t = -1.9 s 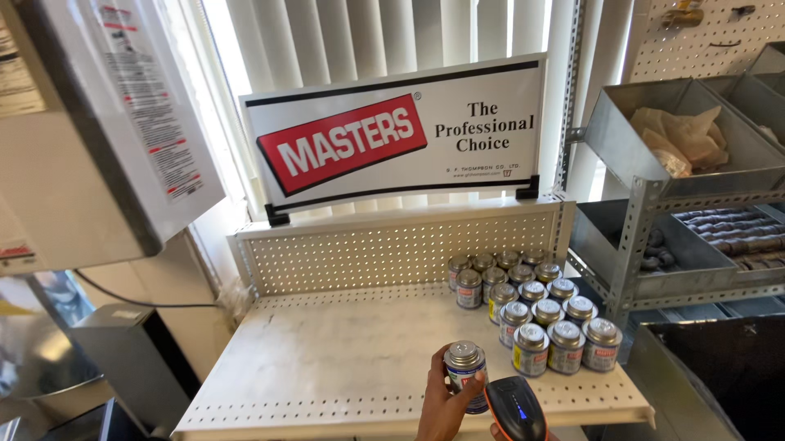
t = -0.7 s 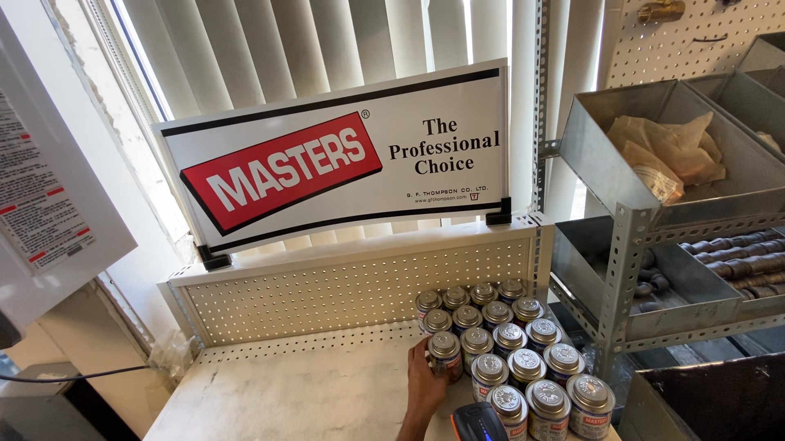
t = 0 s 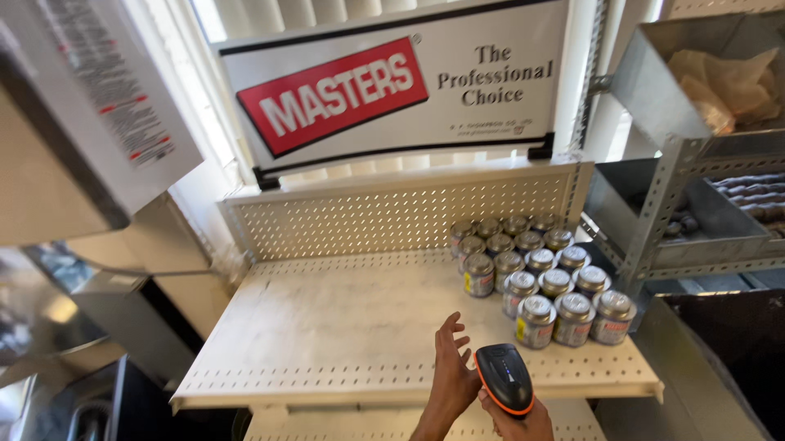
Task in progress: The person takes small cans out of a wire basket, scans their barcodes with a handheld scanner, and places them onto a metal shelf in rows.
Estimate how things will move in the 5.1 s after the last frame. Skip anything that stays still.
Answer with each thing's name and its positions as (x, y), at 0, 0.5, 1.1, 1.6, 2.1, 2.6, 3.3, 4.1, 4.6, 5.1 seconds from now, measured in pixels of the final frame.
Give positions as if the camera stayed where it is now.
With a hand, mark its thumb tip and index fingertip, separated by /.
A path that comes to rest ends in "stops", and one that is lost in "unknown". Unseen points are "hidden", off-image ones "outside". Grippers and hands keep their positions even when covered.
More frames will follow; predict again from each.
black and orange barcode scanner: (504, 379) outside outside outside outside outside outside outside (510, 438) (516, 391)
small can with yellow and black label: hidden outside outside outside outside outside outside outside (447, 382) (477, 306)
left hand: (485, 359)/(457, 317) outside outside outside outside outside outside outside (462, 394)/(441, 357) (498, 317)/(464, 291)
right hand: (481, 398)/(491, 402) outside outside outside outside outside outside outside outside (497, 407)/(507, 406)

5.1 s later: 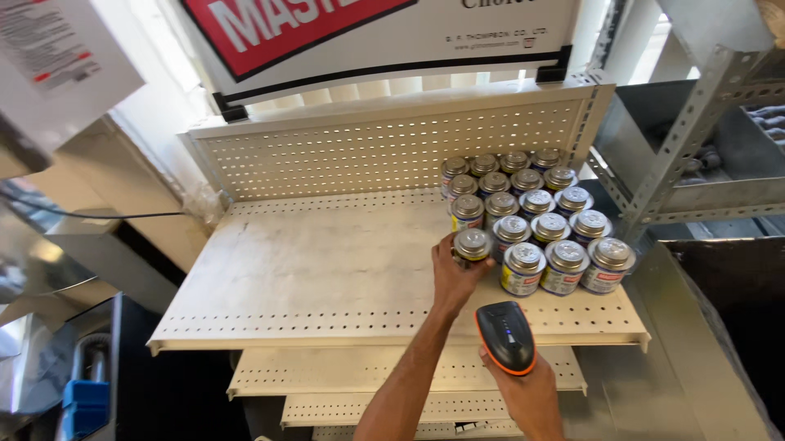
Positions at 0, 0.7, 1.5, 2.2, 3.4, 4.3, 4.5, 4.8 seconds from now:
black and orange barcode scanner: (505, 338) (505, 313) (437, 396) outside outside outside outside outside
left hand: (492, 262)/(457, 234) (475, 258)/(454, 225) (416, 388)/(389, 339) outside outside outside outside outside
right hand: (484, 354)/(495, 352) (482, 327)/(494, 332) (410, 411)/(417, 428) outside outside outside outside outside

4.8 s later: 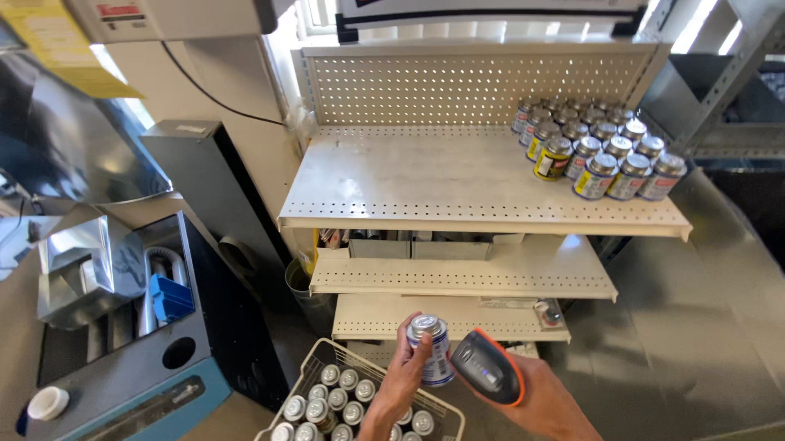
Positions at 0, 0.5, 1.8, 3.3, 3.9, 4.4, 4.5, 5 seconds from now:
black and orange barcode scanner: (488, 366) (550, 300) (568, 232) (424, 440) outside outside (408, 431) (439, 393)
small can with blue and white label: (429, 349) (509, 266) (560, 181) hidden hidden (561, 177) stops
small can with yellow and black label: (319, 413) (319, 413) (319, 413) (319, 413) (312, 405) (334, 390) (343, 386) (386, 354)
left hand: (425, 333)/(421, 314) (532, 271)/(504, 245) (578, 186)/(551, 168) outside (314, 420)/(312, 389) (342, 399)/(319, 376) (347, 392)/(328, 371) (371, 342)/(391, 319)
right hand: (479, 397)/(480, 377) (528, 312)/(538, 305) (557, 239)/(564, 235) outside outside outside outside/(404, 434) (455, 420)/(456, 408)

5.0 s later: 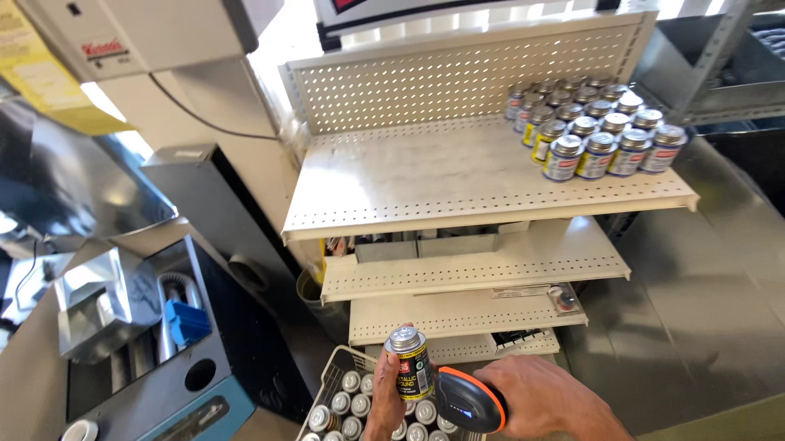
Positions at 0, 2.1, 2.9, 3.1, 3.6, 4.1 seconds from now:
black and orange barcode scanner: (469, 399) hidden hidden hidden (526, 238) (455, 423)
small can with yellow and black label: (410, 363) (495, 110) stops
left hand: (394, 353)/(410, 326) (519, 104)/(503, 99) (511, 122)/(476, 102) (526, 136)/(490, 113) (511, 230)/(483, 203) (435, 430)/(429, 414)

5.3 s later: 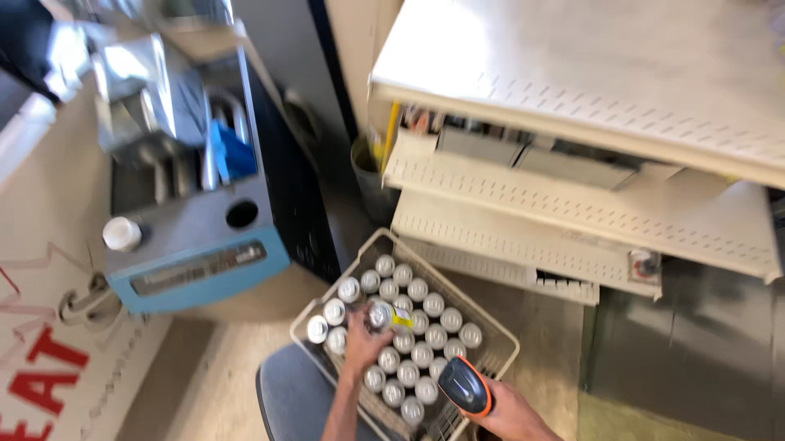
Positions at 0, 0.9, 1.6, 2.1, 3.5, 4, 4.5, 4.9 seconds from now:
black and orange barcode scanner: (465, 386) (611, 435) (613, 411) (669, 341) hidden hidden outside outside
small can with yellow and black label: (385, 317) (513, 327) (534, 319) (577, 288) outside outside outside outside
left hand: (400, 328)/(372, 299) (530, 323)/(515, 289) (535, 310)/(530, 278) (580, 284)/(572, 245) outside (776, 10)/outside outside outside/(767, 31)
right hand: (463, 408)/(462, 385) outside outside/(626, 431) (638, 378)/(651, 331) unknown

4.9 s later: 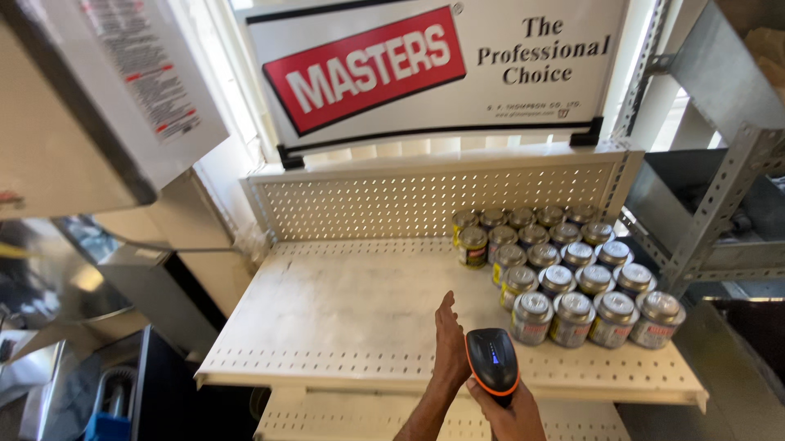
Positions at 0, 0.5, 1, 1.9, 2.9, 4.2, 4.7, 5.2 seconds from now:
black and orange barcode scanner: (492, 361) outside outside outside outside hidden hidden (502, 349)
small can with yellow and black label: outside outside outside outside outside (464, 289) (466, 273) (468, 272)
left hand: (483, 331)/(451, 294) outside outside outside outside (484, 296)/(457, 269) (485, 280)/(455, 257) (480, 288)/(445, 259)
right hand: (470, 384)/(479, 374) outside outside outside outside unknown

